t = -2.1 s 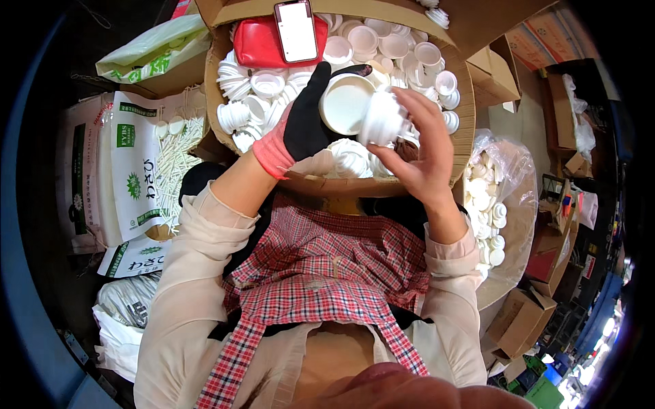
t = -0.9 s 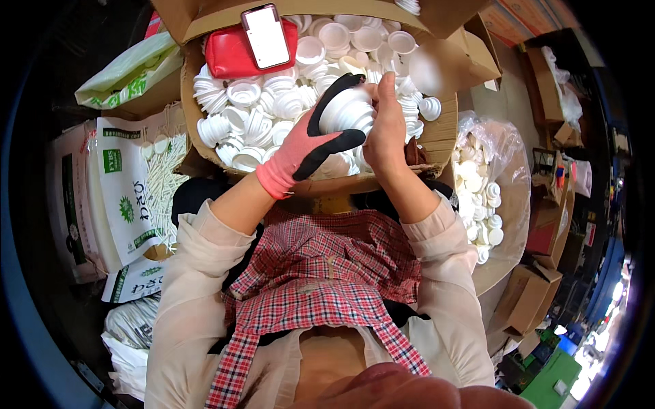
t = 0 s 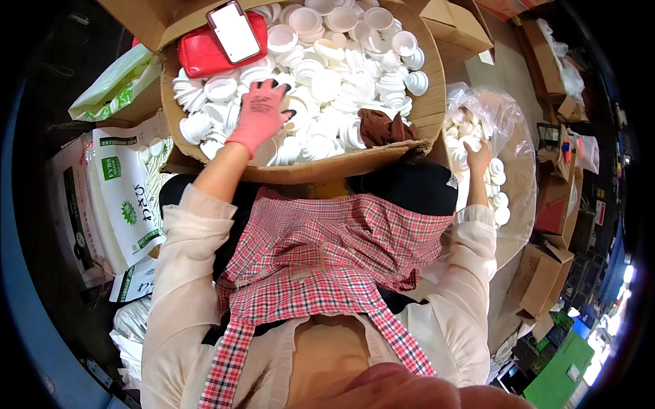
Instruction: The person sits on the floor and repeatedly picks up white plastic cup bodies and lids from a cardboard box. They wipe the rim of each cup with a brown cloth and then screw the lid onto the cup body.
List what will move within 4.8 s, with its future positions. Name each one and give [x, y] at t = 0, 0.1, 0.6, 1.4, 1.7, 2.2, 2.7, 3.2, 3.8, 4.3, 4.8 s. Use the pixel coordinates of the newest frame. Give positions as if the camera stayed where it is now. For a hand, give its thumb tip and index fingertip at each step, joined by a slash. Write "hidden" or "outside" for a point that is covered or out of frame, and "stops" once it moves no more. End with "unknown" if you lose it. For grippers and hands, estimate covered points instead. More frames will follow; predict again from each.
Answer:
cream round plastic lid: hidden hidden [276, 88] [265, 75] [278, 80] [282, 75] [284, 91] [278, 87] hidden hidden hidden
white ribbed plastic cup body: hidden hidden hidden [327, 75] [352, 65] [284, 98] [305, 88] [293, 92] [315, 97] [473, 119] hidden
left hand: [290, 112]/[287, 85] [282, 121]/[283, 91] [248, 74]/[281, 58] [285, 94]/[278, 56] [306, 102]/[287, 62] [299, 110]/[273, 60] [301, 110]/[292, 74] [283, 98]/[287, 58] [325, 119]/[314, 70] [248, 75]/[263, 55] [248, 74]/[263, 58]
right hand: [466, 142]/[482, 141] [446, 103]/[450, 96] [362, 96]/[368, 91] [351, 66]/[326, 57] [369, 75]/[376, 47] [308, 122]/[295, 73] [307, 119]/[309, 60] [305, 122]/[303, 70] [351, 48]/[320, 73] [467, 113]/[482, 114] [427, 91]/[432, 84]

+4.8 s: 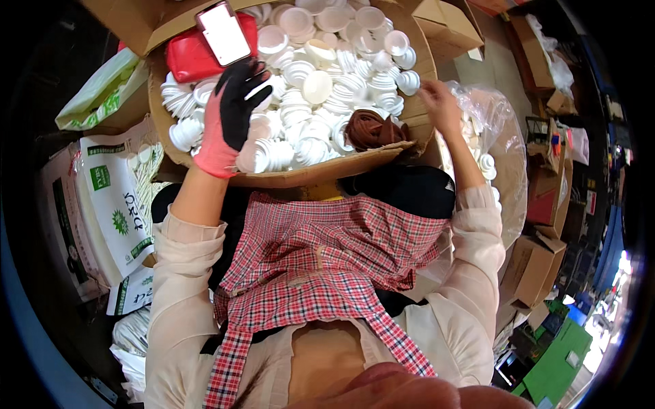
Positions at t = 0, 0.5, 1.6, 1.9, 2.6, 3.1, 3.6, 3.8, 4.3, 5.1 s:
cream round plastic lid: [317, 87] [314, 66] [275, 94] [265, 88] [267, 92] hidden hidden hidden hidden hidden
white ribbed plastic cup body: hidden hidden [328, 77] [346, 61] [281, 102] [279, 104] [293, 97] [398, 74] hidden hidden
cream round plastic lid: [319, 51] [319, 51] [319, 51] [319, 51] [319, 51] [319, 51] [319, 51] [319, 51] [319, 51] [267, 85]
left hand: [239, 78]/[255, 61] [231, 78]/[266, 79] [243, 65]/[299, 62] [228, 70]/[270, 48] [236, 84]/[280, 58] [296, 117]/[292, 62] [299, 113]/[288, 76] [251, 80]/[272, 59] [231, 77]/[245, 61] [216, 66]/[269, 58]
right hand: [419, 91]/[424, 83] [309, 81]/[319, 50] [347, 89]/[353, 79] [343, 90]/[358, 38] [283, 131]/[289, 79] [298, 98]/[305, 58] [303, 75]/[296, 77] [404, 79]/[411, 61] [439, 85]/[440, 78] [326, 108]/[321, 90]

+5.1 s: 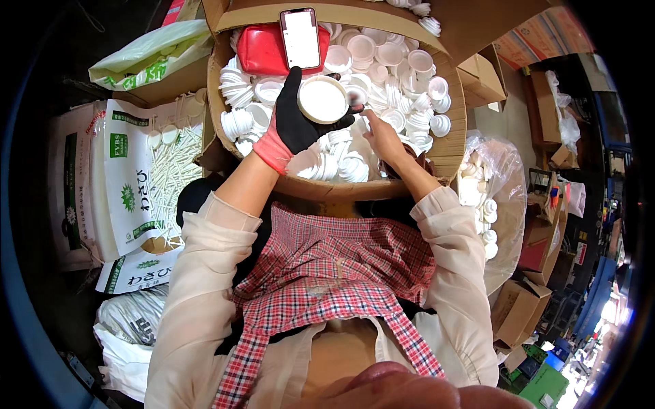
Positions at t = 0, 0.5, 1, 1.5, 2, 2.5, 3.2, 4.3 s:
cream round plastic lid: [322, 99] [337, 106] [342, 101] [351, 104] hidden hidden hidden hidden
white ribbed plastic cup body: hidden [377, 106] [402, 106] [363, 112] [361, 111] [370, 119] [468, 122] hidden
left hand: [290, 68]/[339, 77] [359, 124]/[355, 85] [358, 108]/[357, 76] [352, 110]/[357, 81] [372, 124]/[369, 82] [375, 135]/[373, 100] [314, 86]/[338, 87] [135, 102]/[145, 83]
right hand: [365, 134]/[365, 116] [382, 125]/[376, 87] [407, 121]/[411, 88] [358, 134]/[381, 92] [386, 110]/[390, 84] [411, 85]/[375, 103] [483, 131]/[480, 124] [316, 176]/[310, 170]

